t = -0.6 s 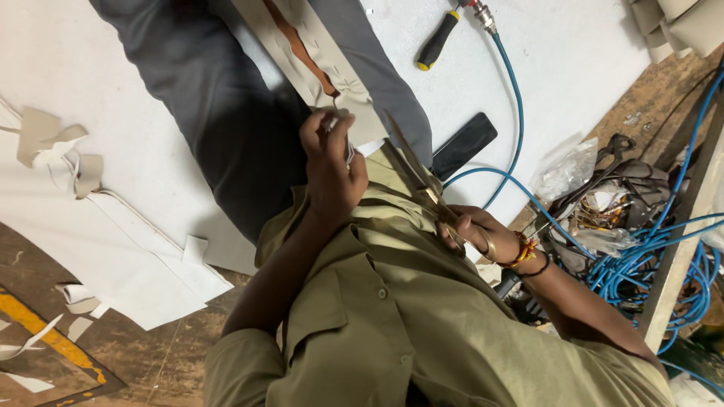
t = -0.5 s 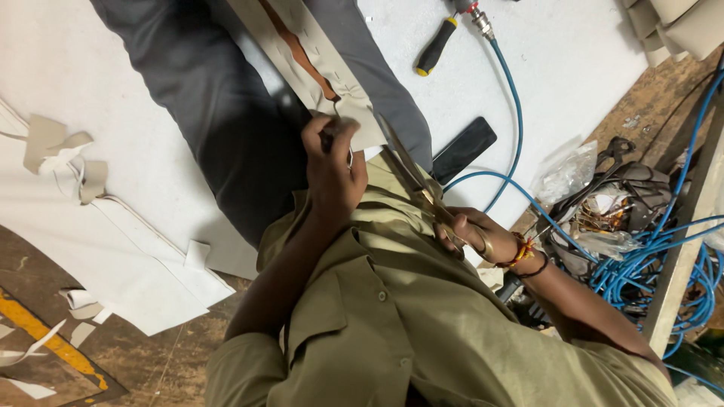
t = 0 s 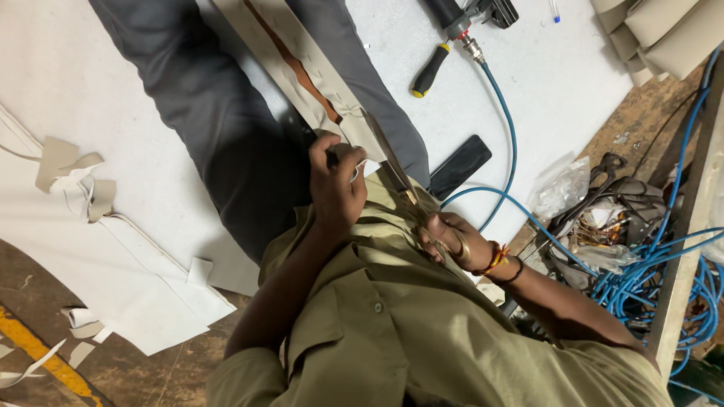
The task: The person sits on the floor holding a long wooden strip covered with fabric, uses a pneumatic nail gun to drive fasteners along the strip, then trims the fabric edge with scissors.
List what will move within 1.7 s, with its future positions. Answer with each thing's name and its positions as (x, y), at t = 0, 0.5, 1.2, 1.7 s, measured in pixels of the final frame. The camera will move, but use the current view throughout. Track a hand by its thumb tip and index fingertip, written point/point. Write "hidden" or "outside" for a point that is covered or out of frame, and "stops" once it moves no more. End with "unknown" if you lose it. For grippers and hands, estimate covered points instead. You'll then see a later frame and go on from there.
fabric-covered wooden strip: (296, 68) outside (270, 70) (277, 82)
left hand: (360, 161)/(358, 148) (349, 150)/(346, 139) (318, 136)/(311, 128) (329, 171)/(327, 164)
right hand: (435, 217)/(428, 244) (416, 220)/(422, 233) (455, 230)/(442, 252) (441, 215)/(436, 239)

